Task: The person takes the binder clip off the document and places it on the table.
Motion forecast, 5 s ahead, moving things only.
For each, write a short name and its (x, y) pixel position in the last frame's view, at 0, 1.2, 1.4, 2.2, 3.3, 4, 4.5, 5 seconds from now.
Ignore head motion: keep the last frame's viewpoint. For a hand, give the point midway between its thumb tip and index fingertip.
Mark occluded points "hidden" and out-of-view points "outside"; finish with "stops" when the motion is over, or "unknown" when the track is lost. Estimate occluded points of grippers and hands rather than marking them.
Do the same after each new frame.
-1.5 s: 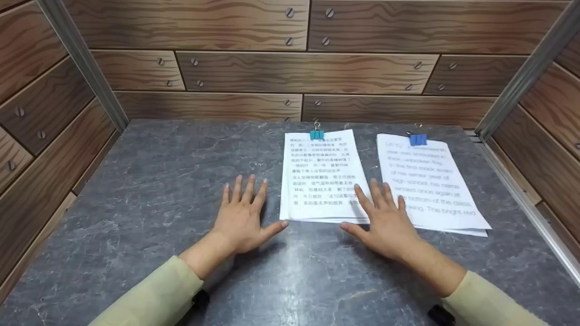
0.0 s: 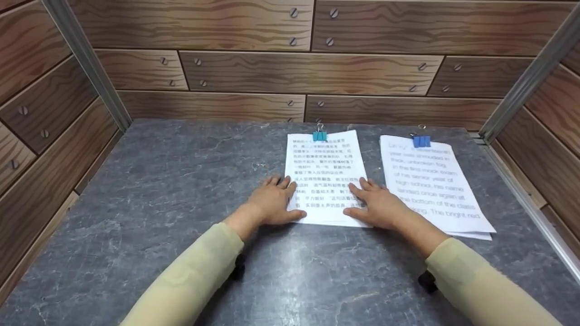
paper stack with Chinese text: (326, 175) (324, 206) (325, 214) (325, 229) stops
teal binder clip: (320, 136) (315, 158) (315, 163) (315, 174) stops
left hand: (309, 200) (305, 235) (305, 243) (302, 260) stops
right hand: (354, 200) (355, 234) (355, 242) (358, 245) (355, 188) (356, 181) stops

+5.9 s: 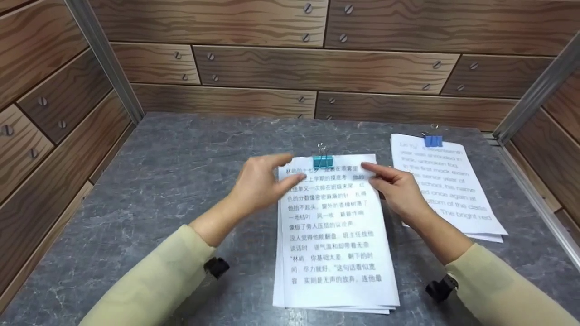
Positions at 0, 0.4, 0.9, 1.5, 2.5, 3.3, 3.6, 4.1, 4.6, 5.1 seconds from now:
paper stack with Chinese text: (333, 228) (330, 242) (326, 245) (325, 244) (333, 235) (337, 227) stops
teal binder clip: (323, 161) (312, 172) (307, 178) (307, 179) (247, 154) (202, 183) stops
left hand: (309, 171) (313, 157) (316, 166) (317, 170) (256, 148) (211, 174) (211, 176) (210, 175) (209, 166) (250, 181)
right hand: (372, 177) (364, 184) (360, 187) (360, 188) (367, 182) (374, 178) stops

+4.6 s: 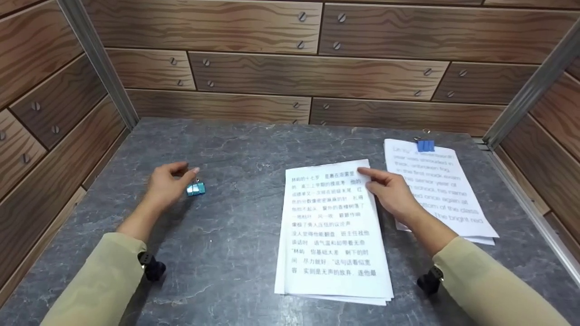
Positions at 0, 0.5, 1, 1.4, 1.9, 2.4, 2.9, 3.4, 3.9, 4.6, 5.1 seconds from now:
paper stack with Chinese text: (333, 228) (331, 230) (331, 231) (331, 231) (329, 230) (301, 224) (267, 218) (255, 218) stops
left hand: (204, 171) (245, 185) (290, 221) (309, 245) (307, 247) (280, 242) (247, 237) (236, 239) (292, 222) (393, 231) (411, 243)
right hand: (368, 180) (369, 181) (365, 217) (366, 245) (365, 248) (339, 238) (307, 230) (295, 230) (333, 215) (423, 214) (446, 224)

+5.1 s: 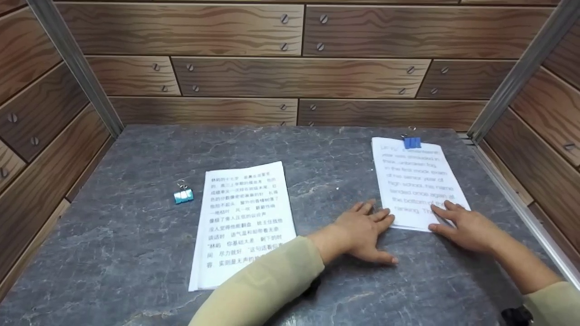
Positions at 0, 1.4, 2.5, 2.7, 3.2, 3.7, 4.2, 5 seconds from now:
paper stack with English text: (420, 185) (388, 200) (352, 218) stops
blue binder clip: (412, 142) (381, 154) (345, 165) stops
left hand: (401, 240) (373, 269) (334, 297) (332, 298) (329, 300) (328, 298) (327, 296) (327, 293)
right hand: (435, 219) (408, 241) (371, 261) (368, 263) (367, 261) (386, 191) (382, 172) unknown

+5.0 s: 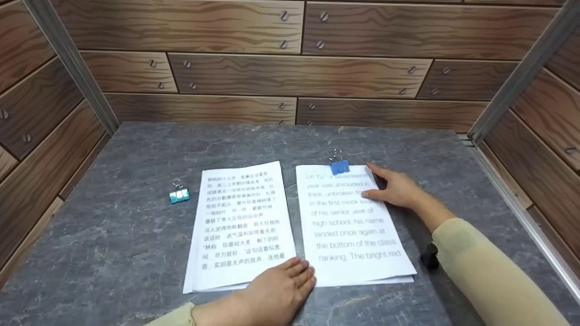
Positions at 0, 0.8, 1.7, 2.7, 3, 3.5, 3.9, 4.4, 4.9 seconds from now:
paper stack with English text: (347, 222) (347, 222) (346, 219) (350, 217) (352, 218) (349, 229) (344, 239) (342, 244) (343, 244)
blue binder clip: (340, 167) (340, 167) (336, 167) (344, 155) (348, 151) (343, 157) (333, 167) (330, 172) (331, 172)
left hand: (323, 296) (323, 296) (323, 297) (326, 300) (328, 293) (323, 205) (322, 164) (329, 163) (333, 166)

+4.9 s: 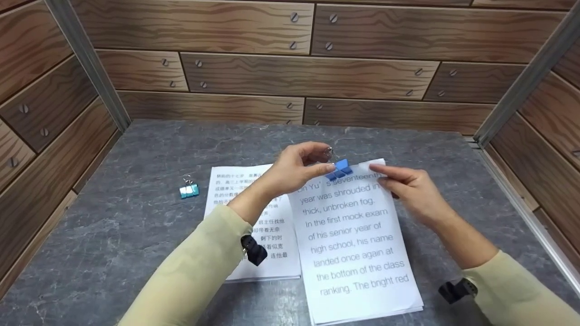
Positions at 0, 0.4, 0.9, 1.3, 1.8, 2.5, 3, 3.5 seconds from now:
paper stack with English text: (351, 239) (350, 239) (353, 233) (352, 226) (352, 221) stops
blue binder clip: (339, 169) (336, 164) (301, 154) (261, 159) (207, 180) (183, 202) (180, 209) (179, 212)
left hand: (341, 164) (338, 157) (303, 149) (263, 154) (212, 173) (186, 191) (187, 196) (185, 197)

